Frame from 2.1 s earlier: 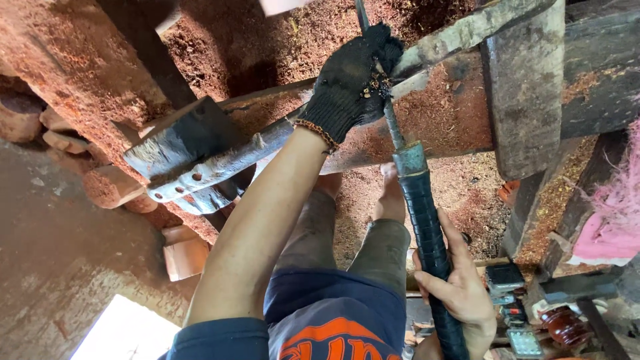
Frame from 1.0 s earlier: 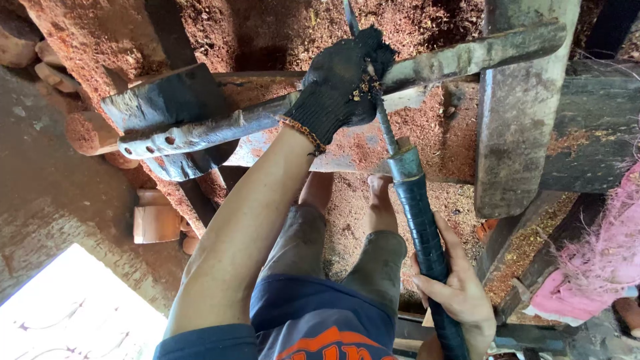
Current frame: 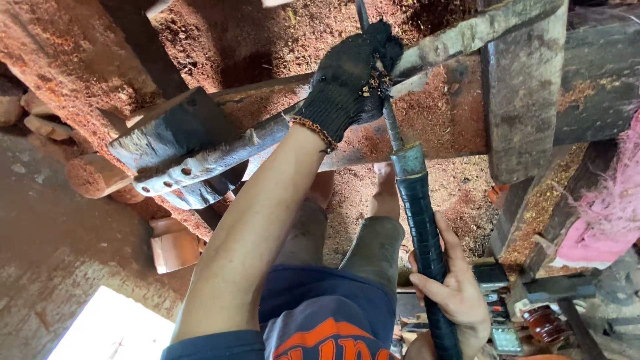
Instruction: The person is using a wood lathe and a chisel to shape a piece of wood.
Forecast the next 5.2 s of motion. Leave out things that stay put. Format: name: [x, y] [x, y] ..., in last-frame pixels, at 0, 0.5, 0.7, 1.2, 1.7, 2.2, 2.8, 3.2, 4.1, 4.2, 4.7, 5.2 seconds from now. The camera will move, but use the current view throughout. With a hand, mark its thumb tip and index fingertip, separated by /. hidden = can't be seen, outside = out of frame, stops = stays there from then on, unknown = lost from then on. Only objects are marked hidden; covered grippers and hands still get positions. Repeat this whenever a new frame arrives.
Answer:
long chisel with black wrapped handle: [410, 167] [399, 167] [396, 167] [404, 165] [414, 159] [419, 153] [413, 149] [411, 148] [413, 144] [412, 143] [407, 143] [402, 148]
left hand: [389, 45]/[389, 46] [384, 27]/[385, 61] [379, 32]/[388, 44] [380, 43]/[382, 36] [374, 22]/[385, 43] [365, 17]/[382, 32] [363, 36]/[365, 44] [357, 15]/[374, 33] [355, 26]/[365, 42] [357, 25]/[363, 31] [355, 5]/[373, 30] [371, 11]/[381, 39]
right hand: [413, 280]/[437, 216] [392, 279]/[420, 217] [392, 278]/[420, 218] [406, 279]/[430, 215] [427, 271]/[445, 206] [443, 262]/[455, 195] [443, 258]/[452, 188] [436, 260]/[448, 190] [448, 249]/[453, 181] [448, 249]/[452, 181] [432, 252]/[446, 187] [411, 260]/[434, 196]

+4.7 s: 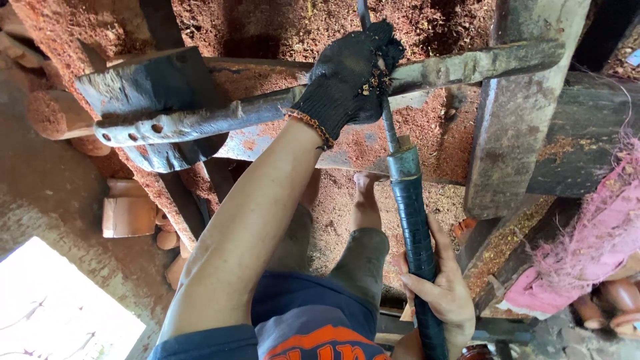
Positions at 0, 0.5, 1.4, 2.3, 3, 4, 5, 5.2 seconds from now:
long chisel with black wrapped handle: [404, 169] [398, 173] [394, 179] [394, 174] [396, 170] [624, 173] outside outside
left hand: [385, 24]/[396, 52] [398, 34]/[401, 63] [411, 40]/[410, 70] [402, 30]/[407, 60] [386, 36]/[389, 61] [421, 70]/[405, 51] outside outside
right hand: [403, 279]/[429, 219] [383, 283]/[417, 225] [363, 284]/[401, 233] [369, 281]/[405, 228] [390, 281]/[417, 221] [629, 324]/outside outside outside

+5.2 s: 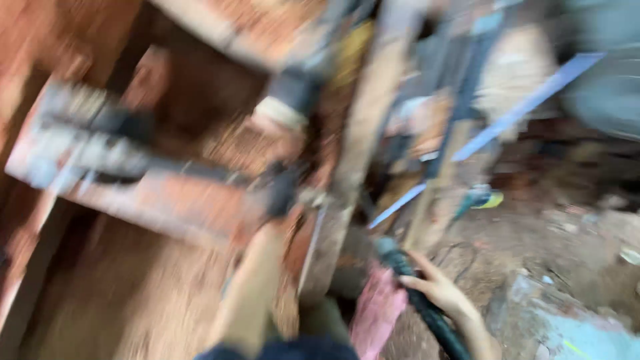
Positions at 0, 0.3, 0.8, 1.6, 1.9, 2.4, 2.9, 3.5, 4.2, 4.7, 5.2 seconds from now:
long chisel with black wrapped handle: [388, 250] [409, 240] [408, 264] [325, 213] [331, 201] [309, 197] [309, 199] [309, 199] stops
tool rest (metal bar on wooden block): [160, 165] [199, 170] [215, 235] [212, 237] [201, 211] stops
left hand: [316, 170]/[313, 156] [234, 172]/[237, 154] [240, 227]/[230, 219] [275, 168]/[273, 158] [283, 155]/[282, 153] [269, 139]/[266, 140] [272, 148]/[270, 141] [267, 144]/[263, 141] [268, 148]/[266, 141] stops
right hand: [402, 281]/[402, 252] [424, 270]/[418, 243] [441, 315]/[416, 267] [341, 244]/[324, 200] [348, 239]/[329, 186] [335, 239]/[322, 186] [328, 241]/[319, 188] [334, 240]/[322, 189] [330, 246]/[320, 194] [327, 247]/[320, 195] [332, 245]/[322, 195]

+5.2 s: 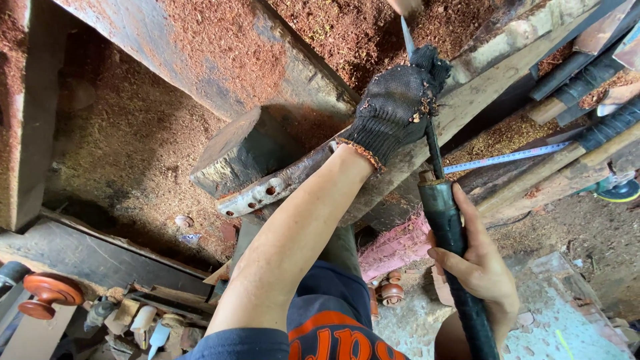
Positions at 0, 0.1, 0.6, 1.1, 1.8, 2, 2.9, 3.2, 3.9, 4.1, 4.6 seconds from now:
right hand: [433, 255]/[458, 190] [434, 256]/[459, 190] [441, 256]/[460, 188] [433, 254]/[456, 188] [431, 251]/[452, 187] [427, 251]/[452, 186] [434, 252]/[455, 185] [428, 251]/[452, 185] [444, 248]/[461, 179] [443, 250]/[461, 183] [434, 250]/[457, 183]

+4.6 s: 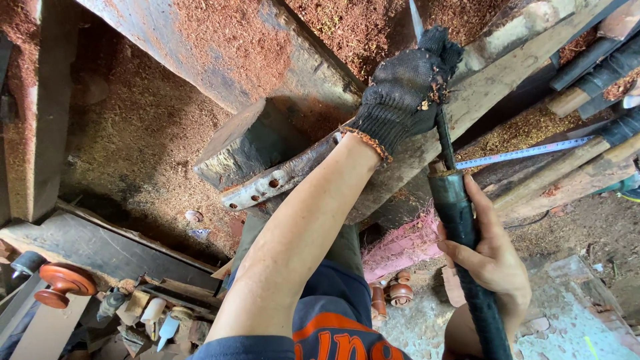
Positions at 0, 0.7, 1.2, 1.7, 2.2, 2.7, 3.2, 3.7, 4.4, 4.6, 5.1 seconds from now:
long chisel with black wrapped handle: [448, 188] [465, 192] [462, 181] [455, 182] [450, 184] [455, 184] stops
left hand: [443, 72]/[446, 47] [441, 80]/[441, 53] [443, 66]/[437, 50] [446, 61]/[438, 44] [445, 62]/[436, 44] [442, 64]/[435, 52] [446, 65]/[449, 49] [445, 65]/[446, 50] [454, 67]/[442, 54] [457, 67]/[441, 57] [451, 68]/[450, 46]
right hand: [443, 248]/[468, 180] [464, 256]/[492, 190] [464, 240]/[480, 166] [454, 245]/[475, 170] [447, 244]/[467, 171] [459, 244]/[475, 172] [455, 247]/[474, 173] [448, 247]/[471, 178] [456, 248]/[476, 175] [458, 246]/[476, 175] [451, 248]/[474, 178]

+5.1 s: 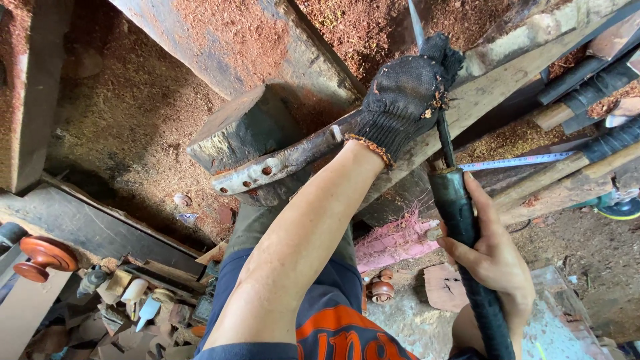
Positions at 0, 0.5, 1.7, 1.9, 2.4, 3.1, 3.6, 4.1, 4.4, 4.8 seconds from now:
left hand: [447, 68]/[447, 46] [449, 69]/[444, 54] [448, 64]/[448, 43] [449, 68]/[450, 42] [457, 68]/[444, 54] [453, 71]/[444, 56] [454, 71]/[444, 57] [448, 79]/[441, 64] [454, 69]/[447, 51] [466, 65]/[452, 54]
right hand: [443, 245]/[467, 177] [444, 243]/[469, 178] [444, 239]/[469, 175] [444, 239]/[470, 173] [454, 242]/[476, 176] [446, 241]/[471, 175] [451, 240]/[474, 175] [456, 243]/[479, 176] [451, 241]/[474, 175] [445, 244]/[474, 178]

